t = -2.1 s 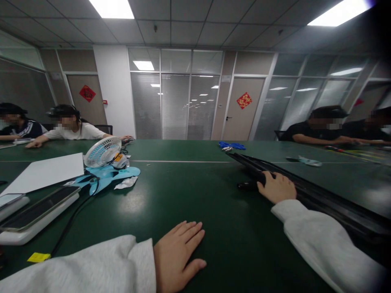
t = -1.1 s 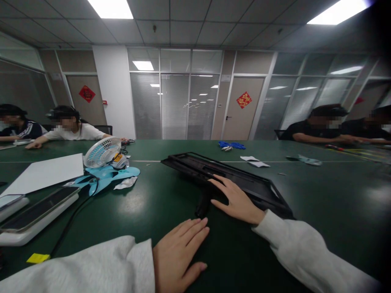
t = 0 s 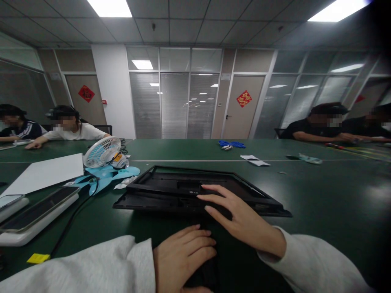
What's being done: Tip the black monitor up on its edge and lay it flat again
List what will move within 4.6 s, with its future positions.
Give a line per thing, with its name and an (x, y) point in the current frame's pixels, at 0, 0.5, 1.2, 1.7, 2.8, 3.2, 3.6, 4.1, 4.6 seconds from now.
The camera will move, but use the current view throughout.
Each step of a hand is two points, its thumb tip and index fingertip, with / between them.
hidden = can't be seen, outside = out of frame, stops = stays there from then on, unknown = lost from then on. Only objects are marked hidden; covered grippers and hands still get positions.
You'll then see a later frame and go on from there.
left hand: outside/(220, 255) outside/(219, 259) (204, 260)/(210, 220) (202, 252)/(204, 211) stops
right hand: (210, 208)/(200, 197) (213, 198)/(212, 195) (215, 198)/(220, 191) (216, 200)/(220, 194) (216, 199)/(221, 194) (217, 199)/(221, 194) (217, 199)/(219, 193) (216, 201)/(216, 194) (216, 203)/(215, 197)

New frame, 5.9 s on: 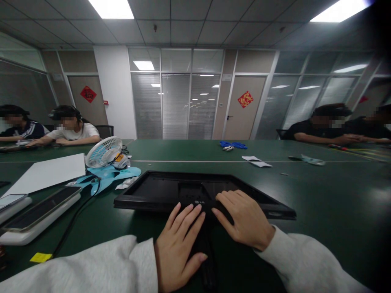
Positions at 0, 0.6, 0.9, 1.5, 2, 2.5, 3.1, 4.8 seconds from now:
right hand: (216, 210)/(216, 204) (215, 211)/(216, 203) (213, 215)/(209, 198) (210, 218)/(202, 202) (211, 218)/(202, 202) (211, 219)/(202, 203) (219, 201)/(213, 186) (207, 171)/(207, 169)

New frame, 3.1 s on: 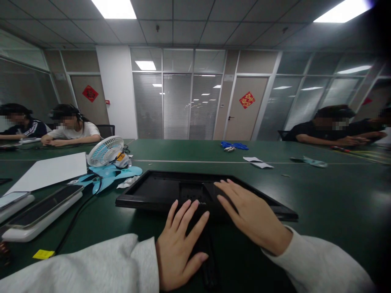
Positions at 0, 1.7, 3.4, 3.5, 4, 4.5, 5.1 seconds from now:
left hand: (205, 253)/(209, 215) (202, 251)/(206, 214) (186, 175)/(184, 170) (187, 177)/(185, 172) (191, 178)/(190, 172) (188, 176)/(185, 172) (204, 234)/(201, 197)
right hand: (221, 201)/(215, 186) (208, 171)/(209, 169) (195, 186)/(193, 169) (195, 186)/(193, 170) unknown

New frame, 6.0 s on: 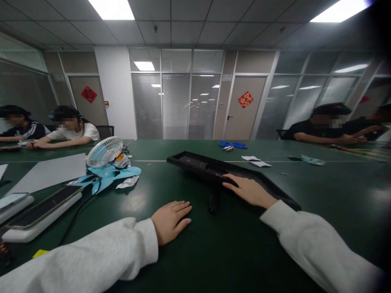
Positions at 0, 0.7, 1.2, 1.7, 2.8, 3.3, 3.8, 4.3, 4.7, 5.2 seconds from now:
black monitor: (225, 174) (280, 179) (283, 180) (283, 181) (283, 182) (283, 183) (270, 181) (233, 172) (204, 173) (195, 179)
left hand: (191, 220)/(194, 208) (189, 220)/(192, 207) (187, 222)/(190, 208) (188, 222)/(191, 208) (190, 221)/(193, 208) (189, 222)/(193, 209) (191, 223)/(194, 209) (191, 220)/(196, 202) (189, 215)/(196, 194) (189, 216)/(196, 194)
right hand: (225, 183)/(224, 176) (257, 174)/(260, 171) (265, 177)/(272, 182) (271, 174)/(287, 182) unknown

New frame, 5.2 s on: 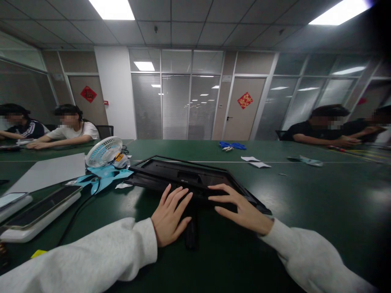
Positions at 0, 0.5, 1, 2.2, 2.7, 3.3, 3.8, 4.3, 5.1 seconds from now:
left hand: (187, 216)/(193, 194) (184, 220)/(194, 197) (187, 226)/(197, 201) (187, 219)/(195, 195) (187, 220)/(196, 197) (187, 218)/(195, 196) (187, 218)/(194, 196) (187, 218)/(194, 196) (189, 221)/(197, 198)
right hand: (216, 209)/(208, 200) (217, 207)/(209, 202) (221, 202)/(212, 199) (223, 192)/(221, 188) (226, 191)/(223, 186) (229, 190)/(225, 185) (232, 189)/(226, 183) (230, 191)/(224, 185) (226, 199)/(222, 193)

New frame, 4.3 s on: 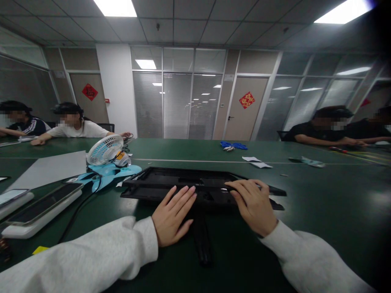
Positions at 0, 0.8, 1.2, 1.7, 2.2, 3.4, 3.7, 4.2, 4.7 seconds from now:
right hand: (233, 191)/(227, 185) (229, 199)/(225, 194) (220, 211)/(210, 192) (220, 209)/(210, 194) (218, 216)/(207, 197) (220, 214)/(203, 199) stops

